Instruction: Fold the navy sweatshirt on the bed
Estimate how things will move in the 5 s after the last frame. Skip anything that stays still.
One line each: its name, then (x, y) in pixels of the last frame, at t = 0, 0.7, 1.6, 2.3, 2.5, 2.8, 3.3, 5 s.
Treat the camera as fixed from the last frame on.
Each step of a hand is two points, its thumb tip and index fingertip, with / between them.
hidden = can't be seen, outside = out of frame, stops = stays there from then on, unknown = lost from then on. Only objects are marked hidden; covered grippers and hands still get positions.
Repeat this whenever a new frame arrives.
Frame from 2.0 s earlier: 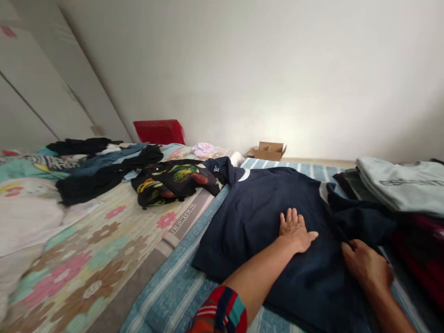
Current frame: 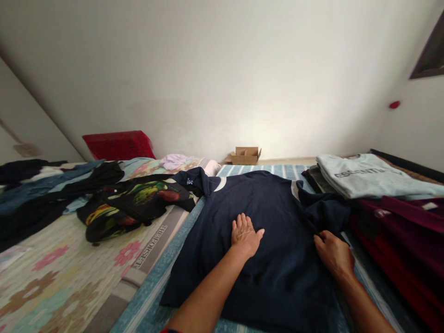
navy sweatshirt: (253, 237) (251, 236) (249, 234) (248, 226) (249, 222) (253, 218) (250, 219) (241, 230)
right hand: (317, 235)/(318, 238) (315, 234)/(316, 238) (329, 227)/(338, 226) (319, 205)/(319, 200) (312, 209)/(307, 204) (302, 224)/(293, 220) (314, 234)/(323, 233) (269, 249)/(267, 251)

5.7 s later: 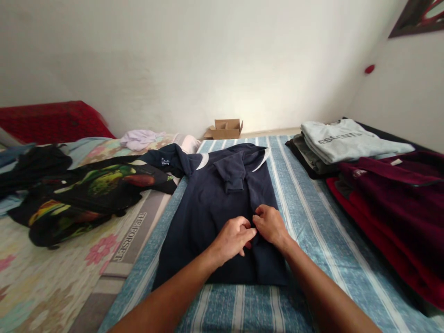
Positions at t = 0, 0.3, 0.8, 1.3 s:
left hand: (257, 232)/(255, 231) (261, 241)/(256, 237) (270, 253)/(262, 250) (285, 285)/(283, 271)
right hand: (257, 218)/(255, 218) (256, 217)/(254, 217) (259, 214)/(258, 212) (262, 210)/(263, 210)

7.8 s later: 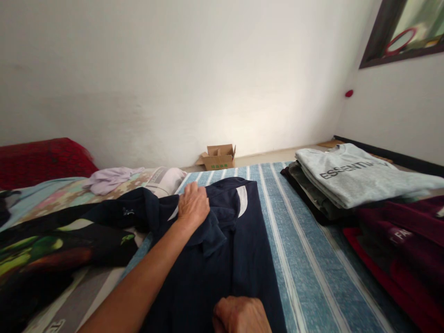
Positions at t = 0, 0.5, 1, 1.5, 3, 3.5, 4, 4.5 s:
navy sweatshirt: (210, 250) (211, 250) (209, 268) (203, 294) (185, 327) (196, 300) (199, 289) (188, 293)
left hand: (207, 198)/(205, 194) (256, 201)/(247, 193) (263, 213)/(255, 202) (263, 245)/(259, 234) outside (218, 255)/(218, 243) (174, 232)/(178, 229) (126, 235)/(125, 234)
right hand: (224, 321)/(223, 328) (226, 324)/(221, 327) (226, 322)/outside (229, 324)/(228, 332) outside outside outside outside/(220, 319)

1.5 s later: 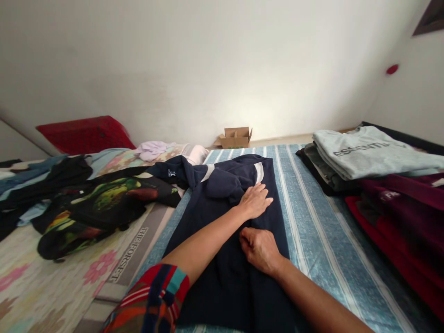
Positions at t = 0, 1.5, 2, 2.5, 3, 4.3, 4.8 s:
navy sweatshirt: (228, 224) (219, 234) (223, 227) (224, 222) (218, 221) (217, 208) (216, 207)
left hand: (272, 200)/(269, 194) (235, 292)/(242, 270) (237, 204)/(237, 197) (206, 185)/(208, 184) (177, 180)/(175, 180) (167, 184)/(163, 186) (165, 183)/(161, 188)
right hand: (246, 239)/(244, 244) (239, 280)/(244, 253) (239, 279)/(244, 252) (240, 279)/(243, 252) (240, 249)/(240, 236) (232, 187)/(233, 191) (228, 192)/(231, 184)

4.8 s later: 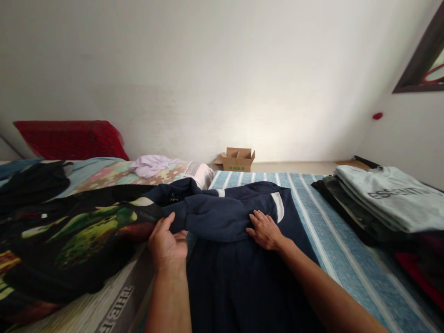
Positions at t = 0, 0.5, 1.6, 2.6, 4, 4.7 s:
navy sweatshirt: (237, 250) (239, 248) (246, 235) (248, 234) (249, 256) (258, 289)
left hand: (177, 213)/(169, 219) (178, 216)/(170, 214) (252, 201)/(251, 201) (259, 186)/(259, 184) (255, 210)/(257, 208) outside
right hand: (248, 227)/(249, 216) (256, 224)/(254, 226) (256, 225)/(254, 231) (256, 226)/(254, 230) (260, 225)/(258, 229) (361, 327)/(356, 308)

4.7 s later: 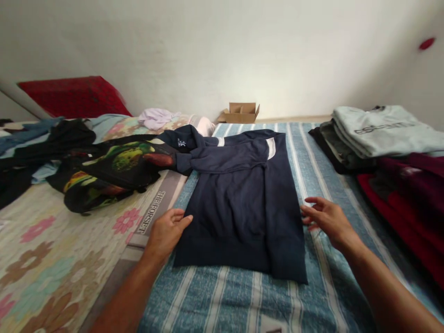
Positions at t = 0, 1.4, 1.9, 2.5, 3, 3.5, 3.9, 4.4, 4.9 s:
navy sweatshirt: (239, 194) (242, 212) (239, 193) (237, 180) (238, 179) (239, 180) stops
left hand: (194, 217)/(188, 213) (191, 276)/(191, 261) (250, 194)/(249, 190) (261, 151)/(262, 152) (253, 140)/(255, 135) (251, 140)/(252, 139) (253, 142)/(253, 142) (252, 144)/(253, 143) (247, 142)/(248, 144)
right hand: (300, 206)/(302, 202) (309, 298)/(295, 282) unknown

